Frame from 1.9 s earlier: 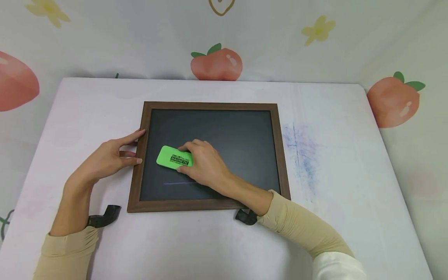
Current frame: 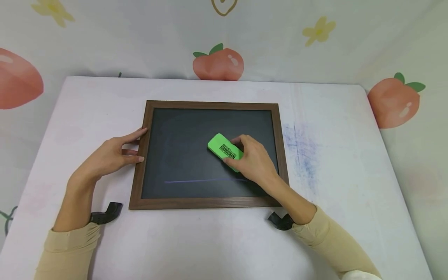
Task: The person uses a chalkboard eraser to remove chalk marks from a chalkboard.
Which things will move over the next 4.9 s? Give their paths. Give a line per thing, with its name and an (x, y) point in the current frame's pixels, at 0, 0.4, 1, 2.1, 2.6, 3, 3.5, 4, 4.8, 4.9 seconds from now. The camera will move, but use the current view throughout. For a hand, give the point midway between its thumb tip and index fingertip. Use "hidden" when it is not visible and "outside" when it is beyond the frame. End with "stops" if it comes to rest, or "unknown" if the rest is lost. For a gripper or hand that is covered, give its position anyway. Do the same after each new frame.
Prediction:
green chalkboard eraser: (225, 151) (236, 155) (241, 161) (244, 164) (236, 167) (226, 168) (212, 169) (197, 171) (181, 175) (179, 175)
right hand: (226, 153) (236, 156) (241, 163) (242, 168) (235, 170) (225, 172) (210, 173) (196, 175) (180, 178) (178, 178)

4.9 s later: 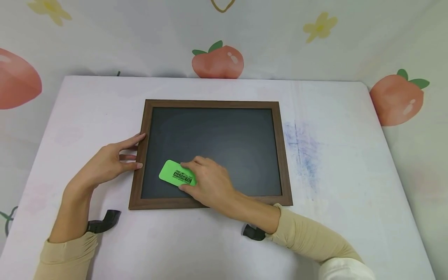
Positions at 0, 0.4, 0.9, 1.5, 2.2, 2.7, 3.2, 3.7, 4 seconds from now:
green chalkboard eraser: (178, 175) (176, 177) (179, 186) (190, 183) (178, 179) (181, 166) (193, 156) (214, 146) (223, 144)
right hand: (178, 178) (176, 179) (179, 186) (190, 184) (177, 181) (182, 168) (194, 158) (213, 148) (221, 146)

